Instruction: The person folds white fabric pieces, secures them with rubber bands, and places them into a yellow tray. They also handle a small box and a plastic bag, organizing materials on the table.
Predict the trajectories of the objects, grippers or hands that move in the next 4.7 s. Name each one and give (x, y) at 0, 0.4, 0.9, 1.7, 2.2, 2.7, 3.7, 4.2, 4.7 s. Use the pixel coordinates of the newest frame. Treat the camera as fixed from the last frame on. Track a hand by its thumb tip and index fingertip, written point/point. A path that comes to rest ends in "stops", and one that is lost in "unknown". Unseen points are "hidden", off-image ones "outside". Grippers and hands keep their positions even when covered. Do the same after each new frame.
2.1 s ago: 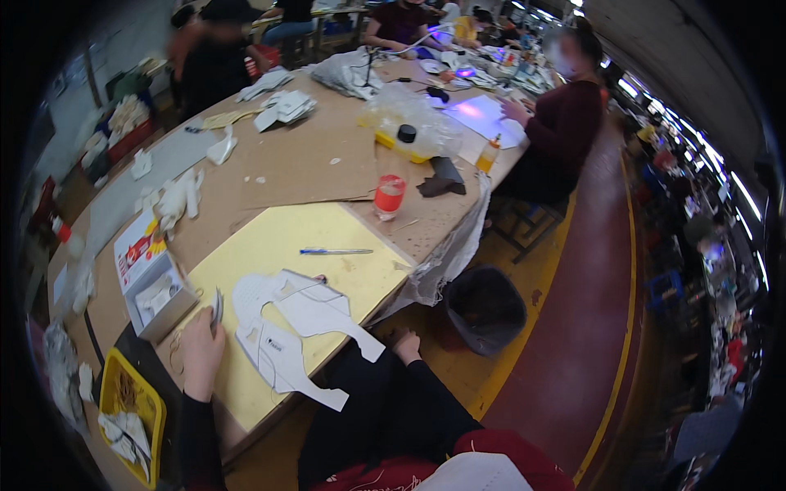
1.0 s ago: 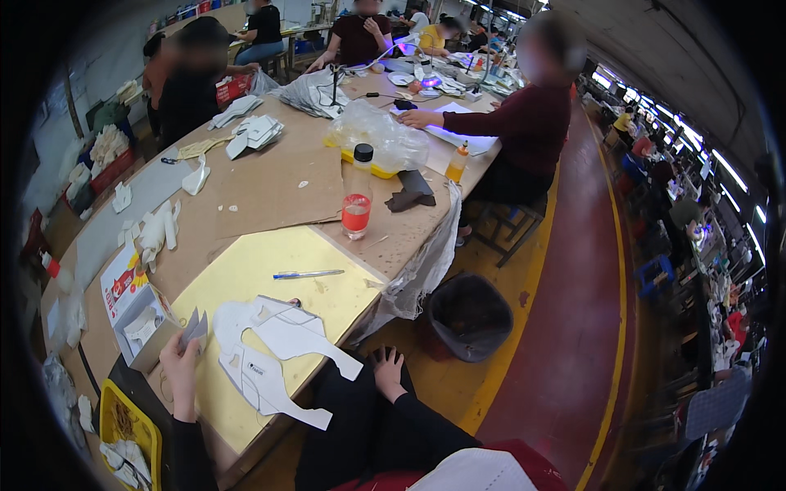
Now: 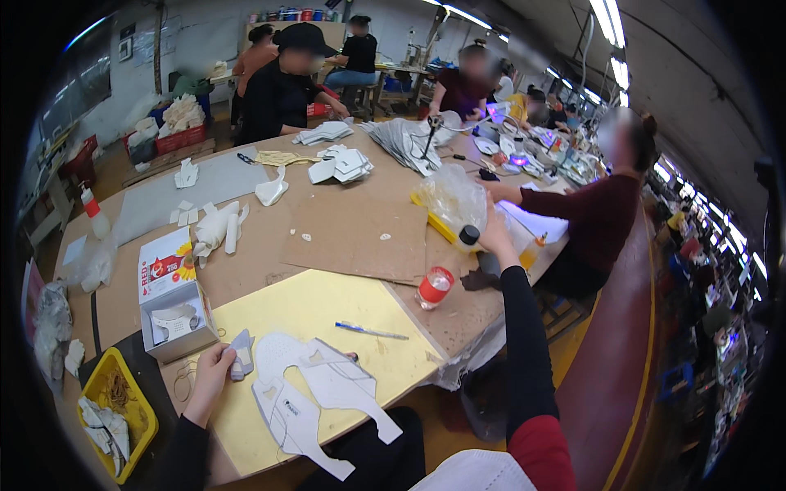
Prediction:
clear plastic bag: (452, 196) (472, 162) (480, 170) (297, 440) (468, 430) (451, 450) (477, 470) (462, 471) (469, 483)
left hand: (231, 350)/(237, 354) (234, 356)/(238, 359) (236, 355)/(237, 352) (275, 411)/(276, 380) (420, 435)/(431, 409) (399, 437)/(407, 420) (419, 446)/(422, 430) (427, 486)/(442, 459) (423, 464)/(421, 462)
right hand: (471, 231)/(488, 197) (507, 173)/(509, 168) (521, 173)/(518, 170) (404, 485)/(411, 434) outside/(590, 475) (453, 476)/(479, 438) (536, 466)/(521, 448) (485, 467)/(470, 457) (532, 452)/(529, 454)

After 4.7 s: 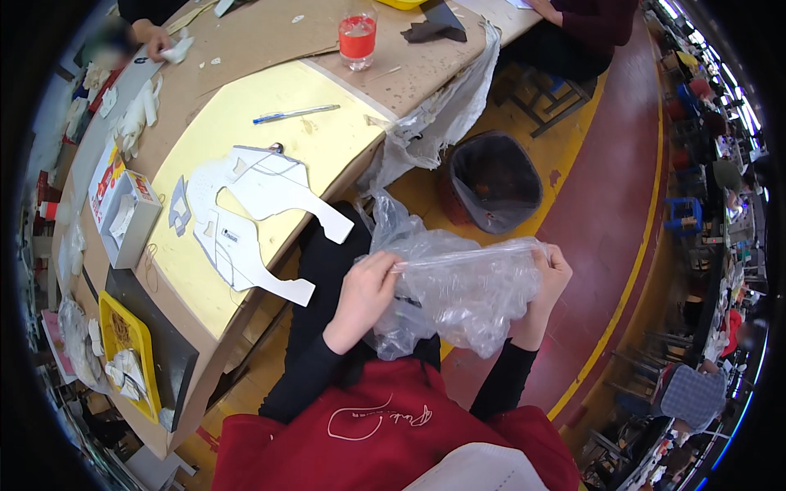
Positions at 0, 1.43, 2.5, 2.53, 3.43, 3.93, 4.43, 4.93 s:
clear plastic bag: (457, 288) (488, 278) (511, 209) (503, 196) (396, 235) (290, 289) (88, 401) (89, 394)
left hand: (398, 267)/(396, 265) (464, 413)/(482, 405) (400, 253)/(370, 203) (382, 241)/(353, 195) (410, 390)/(381, 303) (241, 424)/(223, 385) (102, 358)/(90, 359) (92, 370)/(88, 374)
right hand: (533, 246)/(530, 248) (439, 256)/(447, 222) (546, 255)/(553, 231) (550, 254)/(557, 230) (473, 225)/(449, 149) (351, 276)/(298, 237) (395, 209)/(374, 189) (360, 254)/(345, 231)

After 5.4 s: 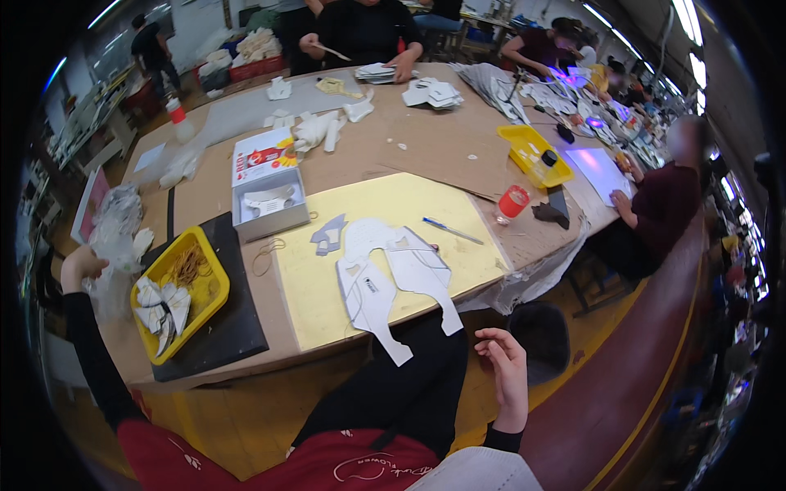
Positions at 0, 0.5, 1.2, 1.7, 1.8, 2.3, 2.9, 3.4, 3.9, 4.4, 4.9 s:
brown cardboard sheet: (448, 151) (448, 151) (452, 143) (587, 84) (585, 66) (403, 244) (395, 260) stops
small white oval sticker: (403, 146) (403, 146) (405, 140) (511, 37) (544, 11) (324, 248) (340, 275) (333, 281) hidden hidden hidden
small white oval sticker: (474, 153) (474, 153) (477, 142) (614, 98) (619, 86) (453, 240) (427, 258) (435, 261) stops
left hand: (101, 264)/(93, 273) (106, 278)/(101, 284) (290, 307)/(295, 295) (327, 289)/(336, 283) (329, 278)/(339, 270) (282, 197)/(296, 188) (339, 281)/(337, 266) (335, 283)/(331, 271) (330, 275)/(325, 271) (317, 247)/(319, 246) (323, 235)/(323, 257)
right hand: (489, 343)/(482, 333) (543, 239)/(539, 233) (507, 164)/(508, 159) (630, 147)/(632, 142) (637, 144)/(637, 139) (517, 273)/(513, 259) (484, 283)/(485, 272) (434, 273)/(443, 267) stops

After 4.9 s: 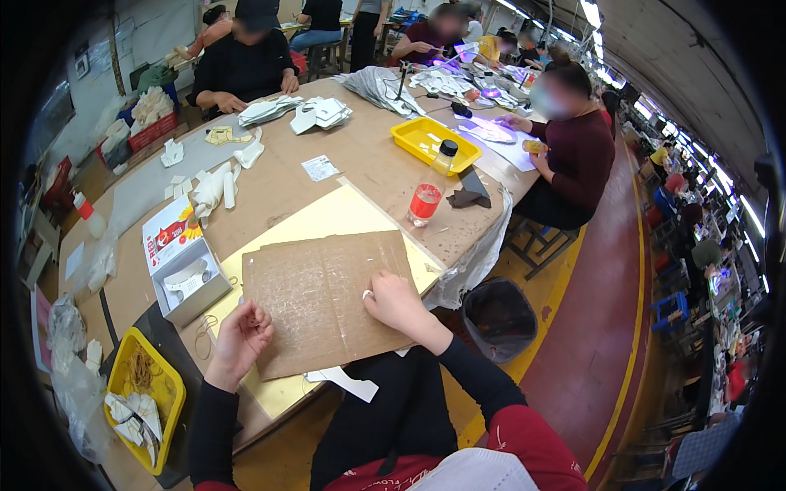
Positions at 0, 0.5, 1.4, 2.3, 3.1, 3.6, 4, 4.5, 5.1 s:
small cream fabric scraps: hidden hidden hidden hidden hidden hidden (454, 140) (438, 149) (438, 153)
left hand: (247, 300)/(255, 321) (253, 304)/(273, 299) (261, 303)/(284, 300) (289, 311)/(306, 309) (221, 325)/(234, 299) (306, 256)/(317, 231) (303, 187)/(307, 177) (385, 129)/(393, 138) (425, 166)/(422, 161)
right hand: (368, 298)/(375, 291) (367, 304)/(376, 290) (374, 305)/(379, 292) (301, 330)/(290, 321) (491, 379)/(491, 370) (541, 380)/(538, 376) (542, 247)/(539, 243) (441, 172)/(438, 163) (436, 166)/(437, 158)

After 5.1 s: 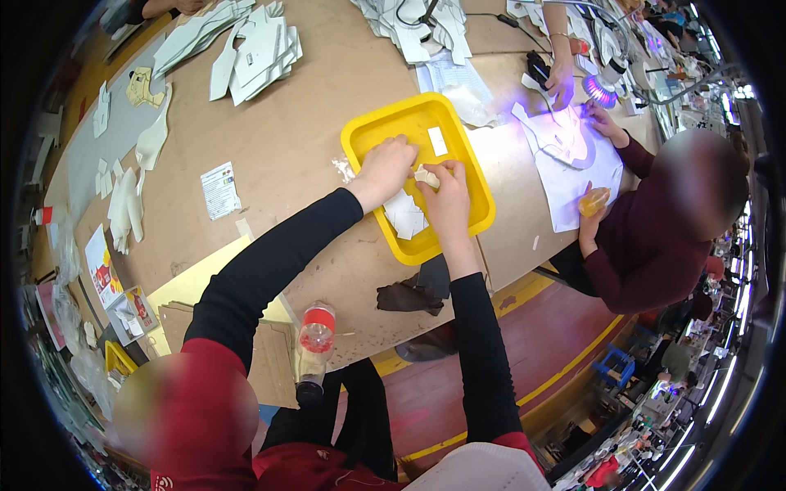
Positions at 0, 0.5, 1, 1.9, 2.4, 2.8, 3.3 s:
small cream fabric scraps: (426, 178) (430, 185) (425, 185) (464, 220) (480, 245) (492, 257) (543, 374)
small cream fabric scraps: hidden hidden hidden hidden hidden (409, 146) (368, 432)
left hand: (407, 173)/(407, 161) (393, 171)/(393, 163) (388, 173)/(390, 164) (411, 188)/(412, 183) (408, 186)/(407, 178) (409, 146)/(413, 145) (333, 411)/(395, 370)
right hand: (422, 182)/(431, 168) (429, 190)/(439, 184) (425, 197)/(432, 184) (455, 223)/(454, 212) (487, 246)/(477, 234) (498, 257)/(487, 244) (538, 362)/(537, 345)

